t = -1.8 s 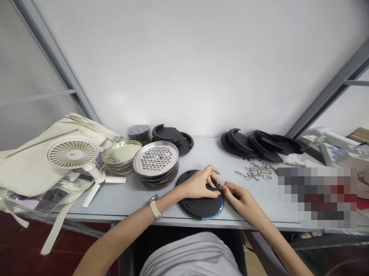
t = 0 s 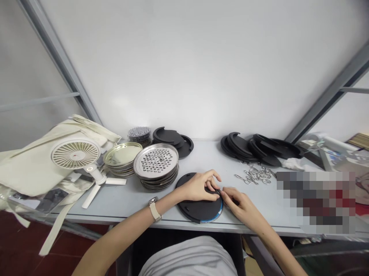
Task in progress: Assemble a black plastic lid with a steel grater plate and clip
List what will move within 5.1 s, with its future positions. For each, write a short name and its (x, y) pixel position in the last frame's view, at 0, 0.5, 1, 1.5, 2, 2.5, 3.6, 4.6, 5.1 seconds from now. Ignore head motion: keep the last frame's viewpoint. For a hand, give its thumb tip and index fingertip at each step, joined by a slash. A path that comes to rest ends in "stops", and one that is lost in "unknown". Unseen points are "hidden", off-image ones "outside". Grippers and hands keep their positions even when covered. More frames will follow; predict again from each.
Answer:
left hand: (219, 200)/(222, 183) (219, 198)/(223, 187) (218, 198)/(224, 188) (219, 198)/(220, 193) (219, 198)/(222, 189) stops
right hand: (221, 192)/(229, 204) (221, 192)/(224, 203) (220, 193)/(222, 203) (221, 192)/(228, 204) (221, 192)/(223, 203) (221, 192)/(223, 204) (221, 192)/(227, 205) stops

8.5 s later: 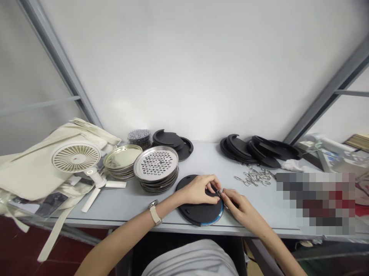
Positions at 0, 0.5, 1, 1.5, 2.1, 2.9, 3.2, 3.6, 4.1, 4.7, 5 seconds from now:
right hand: (221, 194)/(223, 205) (220, 194)/(226, 207) (220, 194)/(227, 207) (221, 194)/(226, 207) (221, 194)/(227, 207) (221, 194)/(225, 206) (221, 194)/(228, 206) (221, 194)/(230, 206) stops

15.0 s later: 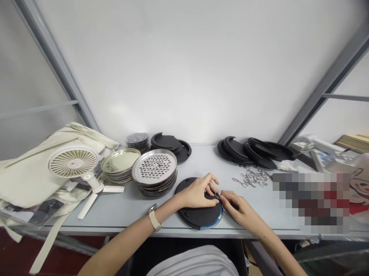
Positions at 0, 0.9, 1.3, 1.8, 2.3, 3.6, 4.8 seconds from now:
left hand: (218, 204)/(220, 185) (218, 203)/(220, 183) (219, 204)/(220, 185) (219, 203)/(220, 186) (218, 203)/(219, 187) (218, 204)/(220, 188) (218, 191)/(219, 191)
right hand: (220, 196)/(227, 208) (220, 196)/(223, 207) (219, 195)/(225, 207) (220, 194)/(228, 206) (218, 193)/(218, 204) (221, 198)/(227, 208) (222, 202)/(227, 213)

